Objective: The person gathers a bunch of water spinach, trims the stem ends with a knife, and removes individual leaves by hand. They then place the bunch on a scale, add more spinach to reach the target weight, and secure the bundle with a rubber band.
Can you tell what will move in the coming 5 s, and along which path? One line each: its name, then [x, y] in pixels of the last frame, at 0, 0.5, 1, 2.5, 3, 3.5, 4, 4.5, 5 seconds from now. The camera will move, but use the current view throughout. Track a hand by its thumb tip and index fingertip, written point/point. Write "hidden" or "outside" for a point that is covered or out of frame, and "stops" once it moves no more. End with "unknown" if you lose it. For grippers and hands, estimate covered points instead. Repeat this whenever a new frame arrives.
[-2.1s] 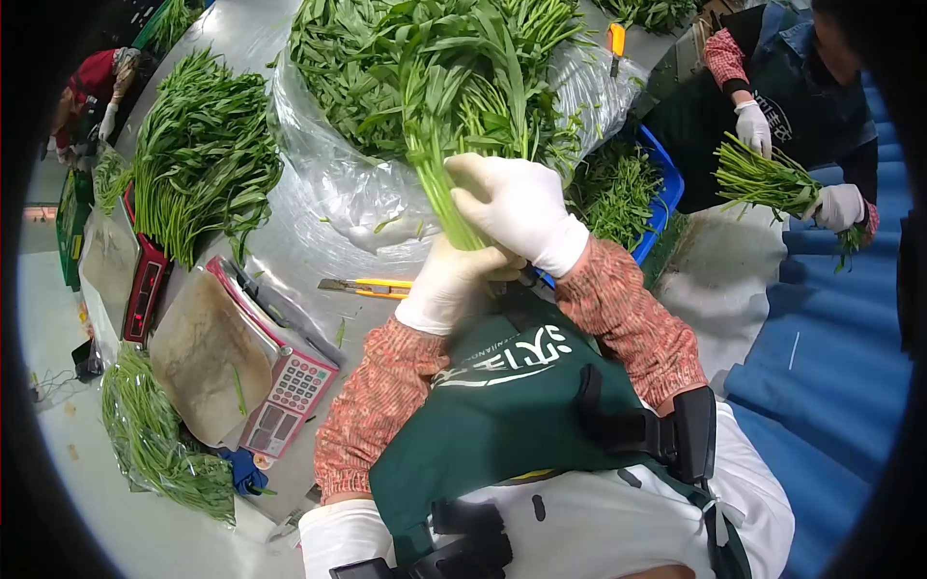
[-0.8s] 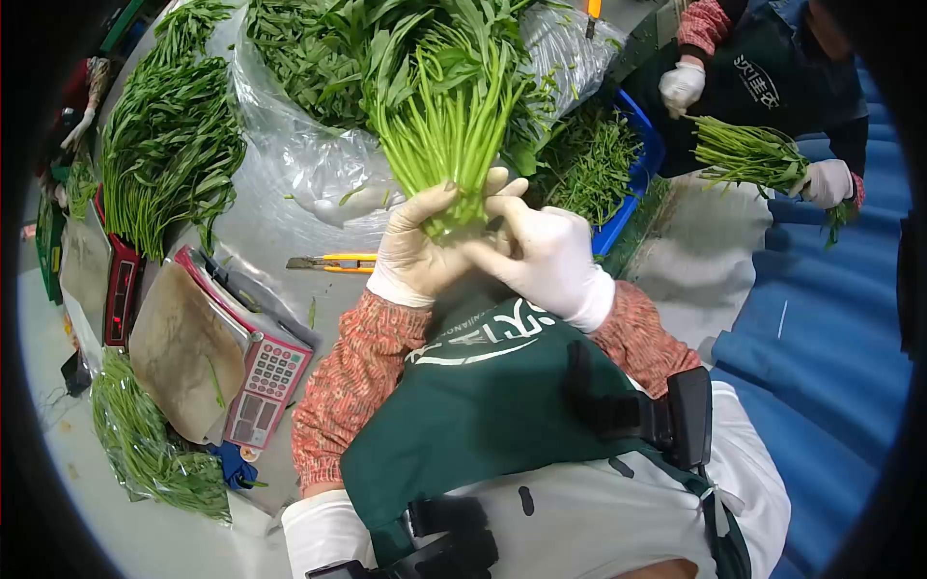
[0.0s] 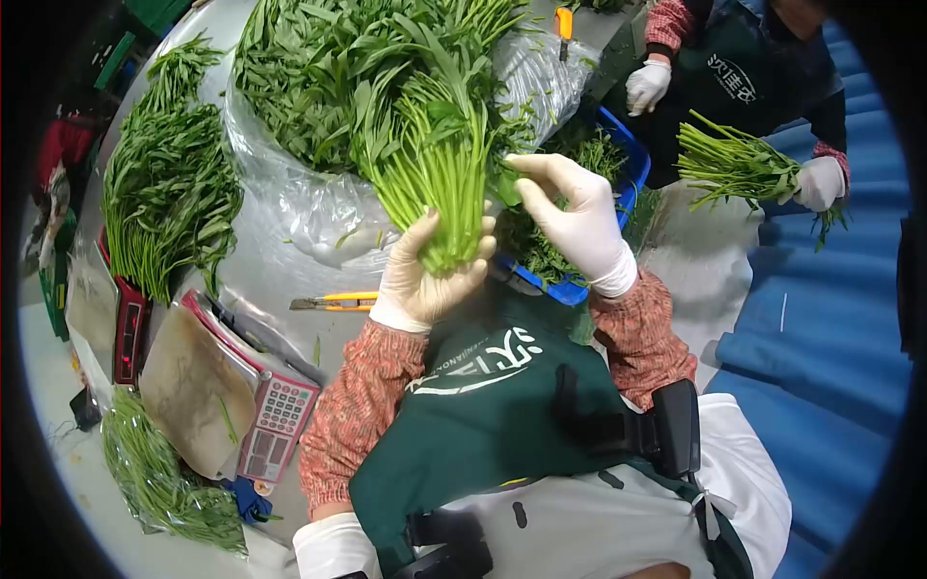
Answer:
bunch of water spinach: [432, 145] [424, 142] [425, 146] [401, 147] [398, 144] [401, 144] [392, 144] [400, 151] [381, 152]
left hand: [427, 210]/[478, 203] [408, 213]/[446, 204] [451, 241]/[465, 231] [434, 245]/[444, 226] [435, 244]/[442, 223] [444, 239]/[448, 225] [424, 242]/[438, 226] [436, 247]/[445, 231] [401, 246]/[417, 252]
right hand: [523, 192]/[514, 166] [464, 261]/[437, 241] [471, 196]/[470, 175] [568, 65]/[568, 52] [440, 206]/[441, 202] [428, 177]/[423, 151] [577, 109]/[575, 94] [461, 185]/[473, 185] [532, 129]/[527, 158]

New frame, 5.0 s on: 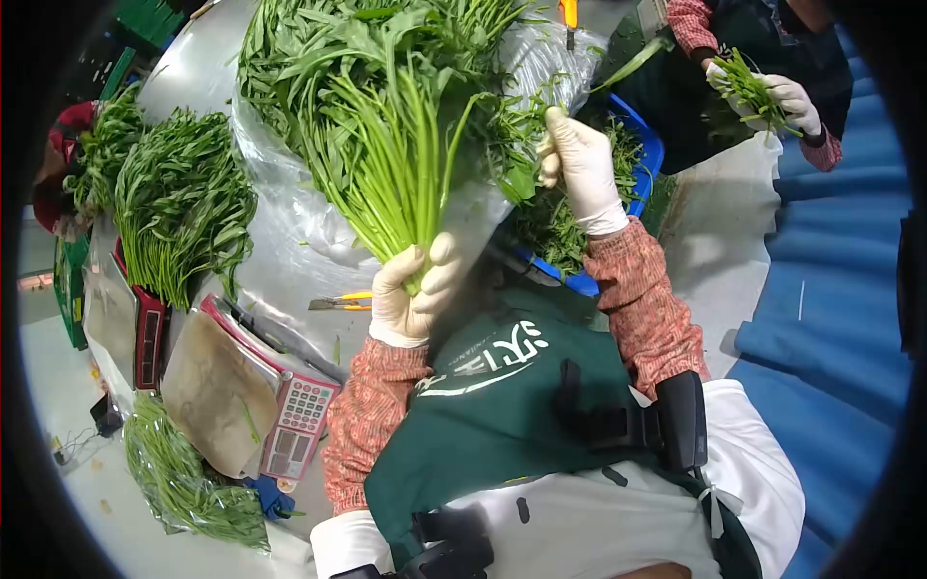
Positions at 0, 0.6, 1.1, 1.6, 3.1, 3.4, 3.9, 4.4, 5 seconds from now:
bunch of water spinach: [388, 152] [407, 140] [424, 134] [427, 136] [440, 146] [443, 93] [485, 111] [401, 180] [384, 178]
left hand: [414, 244]/[430, 250] [463, 242]/[457, 242] [469, 250]/[461, 243] [469, 246]/[463, 239] [475, 266]/[479, 246] [453, 220]/[436, 171] [492, 299]/[398, 186] [483, 297]/[498, 252] [475, 290]/[483, 247]
right hand: [539, 121]/[536, 151] [439, 221]/[436, 196] [443, 204]/[446, 197] [511, 151]/[505, 99] [598, 123]/[614, 101] [470, 241]/[461, 139] [466, 164]/[433, 151] [439, 259]/[414, 224] [485, 216]/[480, 196]

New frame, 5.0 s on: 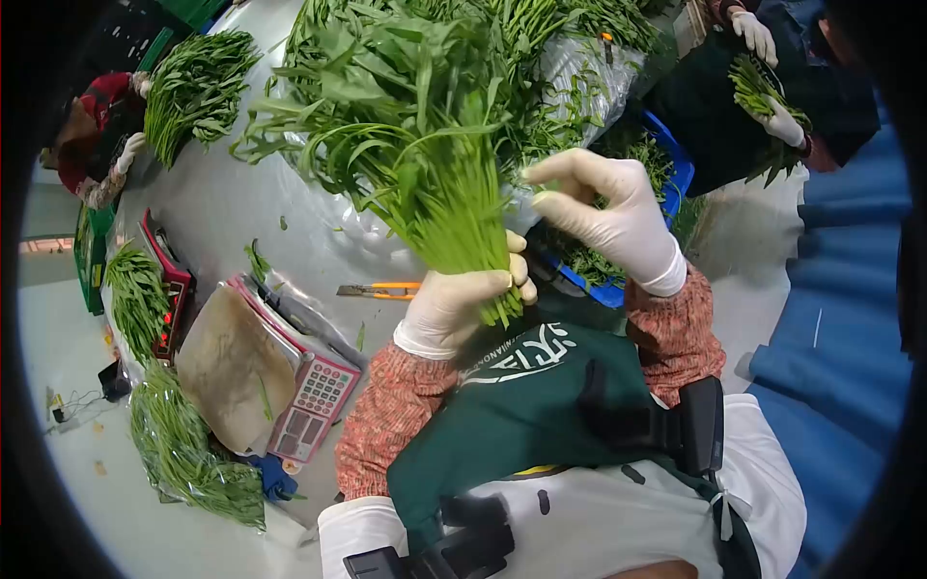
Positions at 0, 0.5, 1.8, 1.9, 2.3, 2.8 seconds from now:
bunch of water spinach: [432, 166] [397, 181] [440, 163] [441, 162] [447, 181] [448, 159]
long water spinach leaf: hidden hidden [506, 153] [540, 102] [516, 105] hidden
left hand: [511, 279]/[520, 241] [471, 266]/[484, 231] [503, 283]/[510, 244] [503, 288]/[509, 251] [502, 294]/[511, 257] [513, 282]/[516, 246]
right hand: [526, 208]/[522, 190] [669, 141]/[633, 120] [567, 187]/[570, 189] [560, 176]/[567, 163] [563, 106]/[567, 98] [471, 211]/[477, 193]

